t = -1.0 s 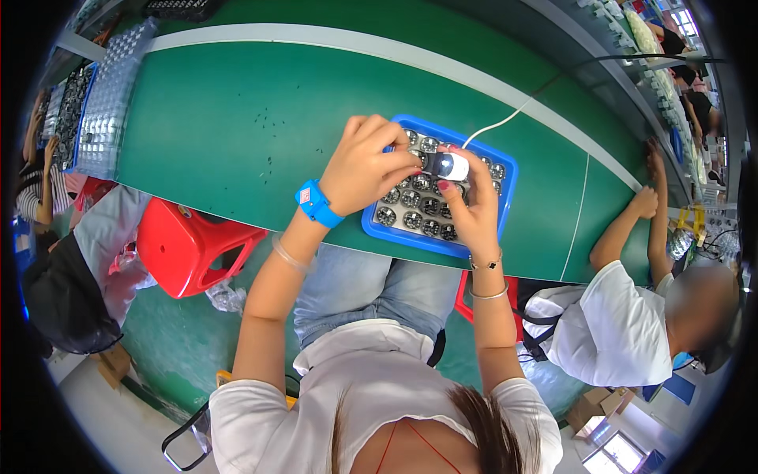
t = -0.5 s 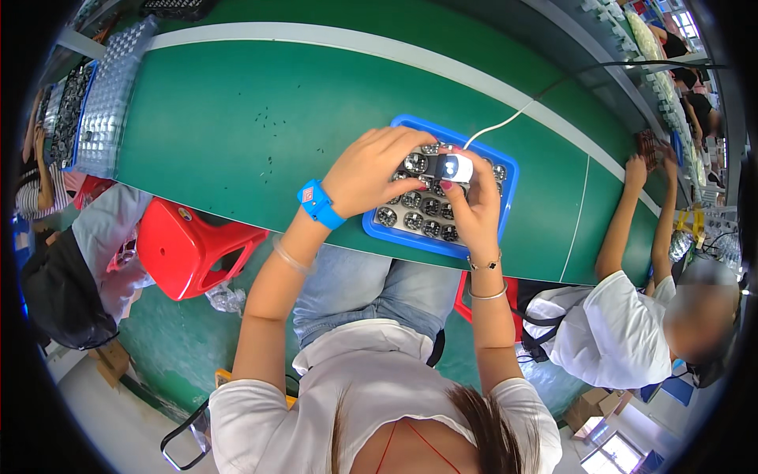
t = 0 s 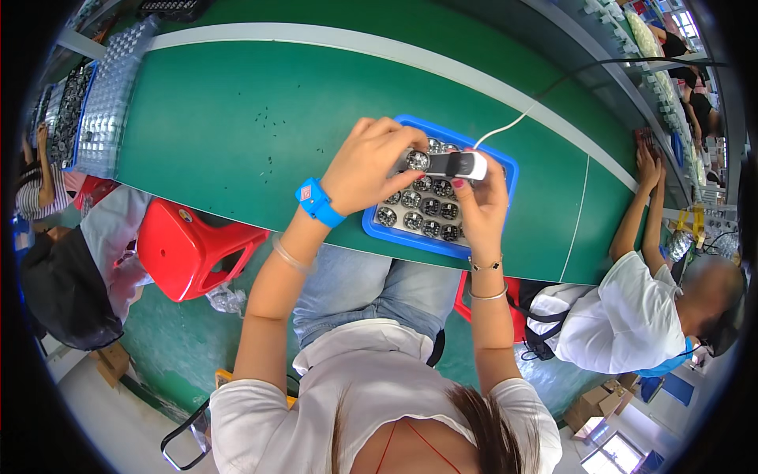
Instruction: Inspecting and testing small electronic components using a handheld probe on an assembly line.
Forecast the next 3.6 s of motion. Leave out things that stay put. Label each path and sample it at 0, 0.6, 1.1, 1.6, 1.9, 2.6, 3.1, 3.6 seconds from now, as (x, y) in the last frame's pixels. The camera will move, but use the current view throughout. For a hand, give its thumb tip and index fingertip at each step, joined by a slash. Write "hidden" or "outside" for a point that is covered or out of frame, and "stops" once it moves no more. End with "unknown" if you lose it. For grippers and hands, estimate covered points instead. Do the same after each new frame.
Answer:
white and black corded test probe: (463, 165) (472, 165) (467, 164) (494, 162) (482, 166) (501, 171) (496, 169) (537, 173)
left hand: (415, 176)/(422, 149) (422, 175)/(421, 165) (433, 170)/(433, 163) (442, 169)/(440, 159) (453, 171)/(449, 164) (466, 175)/(468, 167) (467, 173)/(468, 167) (458, 171)/(459, 166)
right hand: (454, 178)/(468, 151) (463, 180)/(477, 155) (462, 179)/(472, 153) (485, 174)/(500, 150) (475, 179)/(484, 156) (496, 182)/(507, 160) (490, 181)/(500, 159) (530, 183)/(543, 165)

